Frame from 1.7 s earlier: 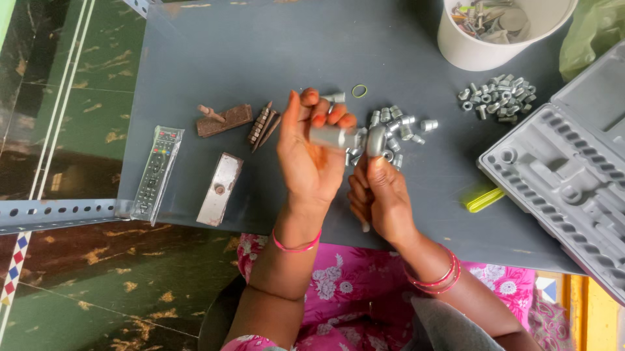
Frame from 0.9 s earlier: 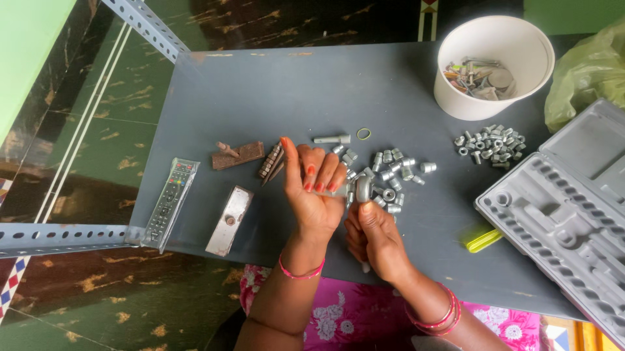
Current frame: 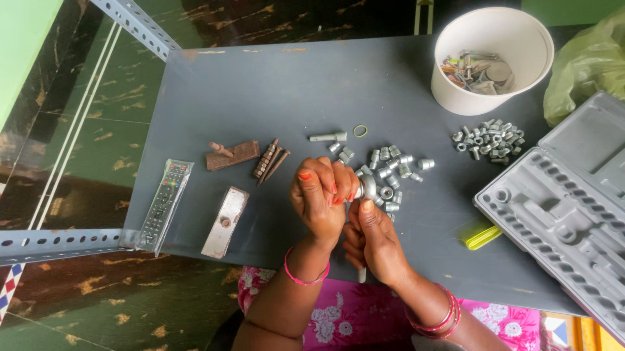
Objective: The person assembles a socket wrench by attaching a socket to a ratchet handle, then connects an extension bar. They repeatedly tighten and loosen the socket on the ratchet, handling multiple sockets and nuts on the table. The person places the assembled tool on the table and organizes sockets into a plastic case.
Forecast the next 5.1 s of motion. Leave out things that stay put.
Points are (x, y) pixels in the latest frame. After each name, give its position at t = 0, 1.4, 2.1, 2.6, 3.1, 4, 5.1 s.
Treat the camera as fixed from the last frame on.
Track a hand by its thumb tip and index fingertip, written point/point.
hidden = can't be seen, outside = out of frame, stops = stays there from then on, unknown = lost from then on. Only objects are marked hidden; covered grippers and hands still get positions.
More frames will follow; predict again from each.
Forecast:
silver ratchet handle: (365, 226) (393, 211) (389, 231) (384, 234) (386, 235) (382, 226) (392, 222)
large deep silver socket: (342, 187) (387, 156) (374, 180) (371, 185) (374, 191) (354, 186) (364, 182)
silver extension bar: (328, 137) (333, 140) (311, 144) (309, 165) (325, 201) (327, 201) (299, 207)
left hand: (302, 177)/(327, 188) (330, 141)/(334, 132) (302, 138)/(320, 124) (312, 177)/(316, 151) (324, 188)/(317, 184) (360, 186)/(338, 171) (316, 176)/(334, 169)
right hand: (370, 200)/(362, 229) (415, 177)/(396, 199) (405, 188)/(400, 226) (399, 187)/(394, 227) (400, 188)/(397, 229) (399, 191)/(389, 224) (407, 192)/(397, 225)

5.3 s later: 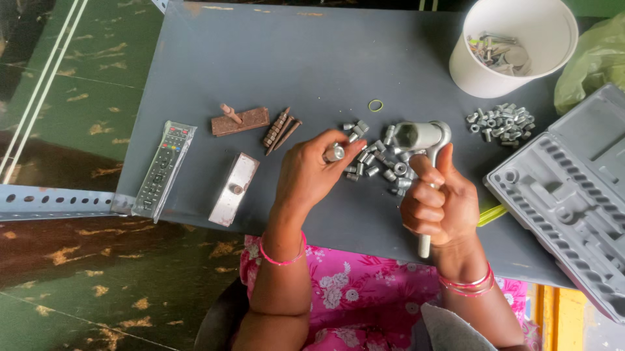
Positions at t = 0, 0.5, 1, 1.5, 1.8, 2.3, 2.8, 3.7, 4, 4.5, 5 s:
silver ratchet handle: (431, 185) (440, 198) (441, 192) (435, 191) (431, 191) (431, 187) (373, 224) (365, 323) (363, 331) (359, 332) outside
large deep silver socket: (416, 136) (453, 187) (457, 167) (443, 160) (436, 156) (433, 149) (340, 199) outside outside outside outside
silver extension bar: (333, 154) (336, 186) (346, 182) (363, 193) (364, 190) (356, 184) (361, 192) (372, 209) stops
left hand: (356, 149)/(340, 152) (340, 190)/(344, 182) (351, 189)/(352, 179) (370, 200)/(371, 191) (373, 197)/(373, 188) (364, 196)/(362, 183) (373, 245)/(364, 167) outside/(345, 349) outside (320, 343)/(346, 331) outside
right hand: (448, 146)/(442, 183) (469, 179)/(448, 208) (454, 194)/(454, 200) (463, 153)/(448, 196) (457, 153)/(443, 196) (456, 148)/(443, 189) (375, 184)/(376, 219) (364, 281)/(365, 319) (353, 295)/(363, 320) (358, 288)/(361, 323) (348, 306)/outside

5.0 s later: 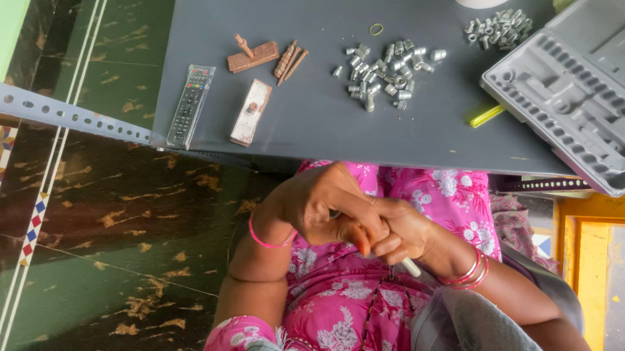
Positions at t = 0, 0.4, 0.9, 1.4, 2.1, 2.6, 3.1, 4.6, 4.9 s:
silver ratchet handle: (379, 234) (381, 185) (400, 180) (414, 184) (475, 152) (448, 148) (445, 154) (445, 162) (443, 162)
large deep silver socket: (335, 211) (355, 147) (358, 154) (364, 172) (325, 115) (326, 96) stops
silver extension bar: (369, 99) (369, 99) (369, 99) (369, 99) (369, 99) (369, 99) (369, 99) (402, 144) (402, 148)
left hand: (359, 251)/(363, 237) (318, 151)/(346, 134) (342, 119)/(375, 118) (387, 177)/(370, 153) (337, 123)/(334, 109) (343, 114)/(323, 82) (372, 95)/(371, 83) (394, 151)/(393, 150) (397, 153)/(395, 153)
right hand: (359, 196)/(369, 238) (390, 151)/(385, 183) (401, 156)/(399, 188) (410, 182)/(402, 193) (478, 121)/(474, 156) (447, 125)/(444, 155) (450, 132)/(442, 160) (432, 145)/(433, 165) (429, 152)/(429, 159)

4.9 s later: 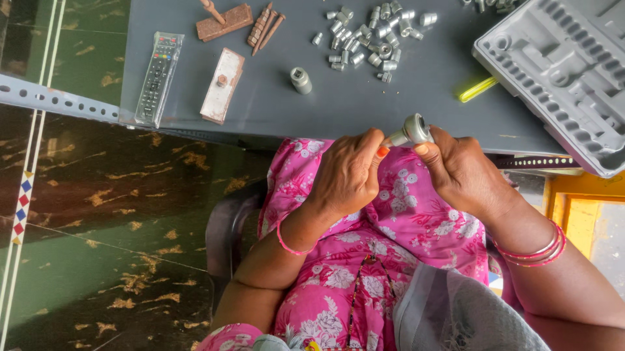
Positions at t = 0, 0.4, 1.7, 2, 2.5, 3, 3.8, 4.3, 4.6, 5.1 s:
silver ratchet handle: (434, 156) (418, 159) (439, 152) (442, 154) (442, 166) (438, 182) (410, 211) (408, 201) (413, 203) (398, 213)
large deep silver socket: (301, 80) (301, 80) (293, 86) (322, 122) (333, 143) (337, 152) (325, 155) (320, 184) (308, 191) (330, 205)
silver extension bar: (387, 142) (385, 122) (409, 109) (410, 119) (399, 134) (394, 151) (377, 171) (390, 151) (388, 153) (374, 169)
left hand: (381, 148)/(378, 149) (389, 129)/(381, 127) (312, 84)/(287, 67) (329, 127)/(325, 111) (350, 146)/(341, 126) (367, 161)/(352, 140) (282, 103)/(311, 116) (275, 150)/(303, 142) (271, 151)/(309, 187) (268, 156)/(334, 176)
right hand: (417, 146)/(419, 150) (421, 125)/(416, 158) (455, 117)/(445, 152) (450, 139)/(445, 163) (435, 158)/(433, 167) (417, 168)/(418, 155) (389, 209)/(391, 193) (422, 160)/(411, 197) (427, 160)/(416, 195) (409, 168)/(405, 204)

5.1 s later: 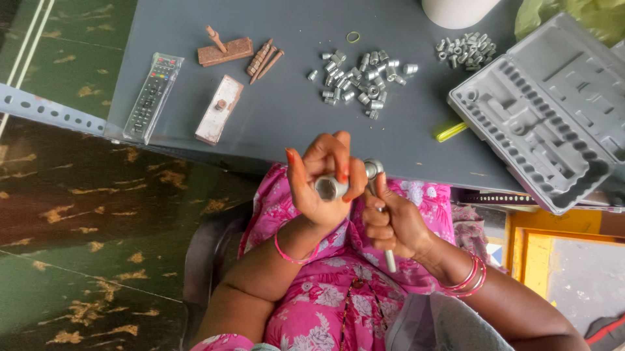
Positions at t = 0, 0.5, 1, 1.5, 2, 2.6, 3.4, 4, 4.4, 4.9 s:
silver ratchet handle: (380, 213) (403, 197) (348, 173) (343, 126) (349, 121) (350, 120) (351, 123) (345, 126) stops
large deep silver socket: (334, 185) (357, 156) (298, 121) (293, 96) (309, 105) (309, 109) (318, 107) (329, 108) stops
silver extension bar: (359, 175) (384, 154) (316, 127) hidden hidden hidden hidden hidden hidden hidden
short silver socket: (372, 92) (372, 92) (372, 92) (372, 92) (372, 92) (385, 81) (386, 83) (324, 104) stops
left hand: (283, 140)/(338, 161) (334, 153)/(364, 128) (313, 119)/(313, 116) (313, 93)/(302, 86) (328, 104)/(317, 95) (329, 107)/(316, 95) (335, 106)/(323, 93) (335, 110)/(328, 96) stops
right hand: (390, 174)/(386, 205) (411, 157)/(407, 189) (358, 190)/(349, 197) (379, 151)/(381, 129) (385, 91)/(383, 69) (382, 71)/(380, 67) (386, 71)/(375, 67) (328, 99)/(304, 78) (337, 94)/(303, 73) (347, 96)/(306, 78)

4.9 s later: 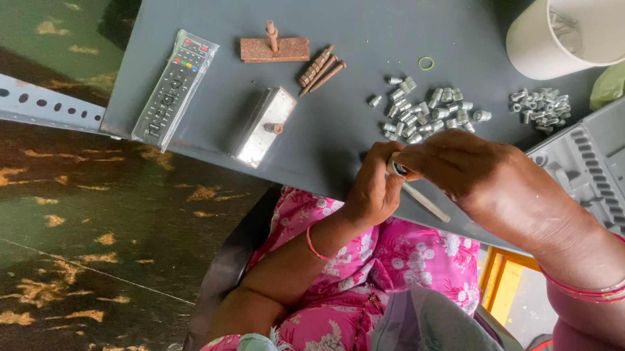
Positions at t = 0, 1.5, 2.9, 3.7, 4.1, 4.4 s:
silver ratchet handle: (414, 192) (418, 192) (426, 189) (415, 201) (351, 208) (331, 216)
large deep silver socket: (399, 164) (388, 164) (388, 165) (383, 159) (426, 189) (410, 192)
short silver socket: (400, 167) (379, 165) (370, 169) (365, 159) (381, 176) (395, 190)
left hand: (405, 171)/(402, 148) (401, 168)/(395, 150) (404, 174)/(394, 148) (393, 168)/(391, 148) (408, 191)/(429, 167) (396, 196)/(400, 176)
right hand: (444, 184)/(401, 149) (466, 142)/(462, 132) (485, 133)/(483, 120) (440, 194)/(438, 181) (454, 173)/(419, 173) (419, 176)/(395, 179)

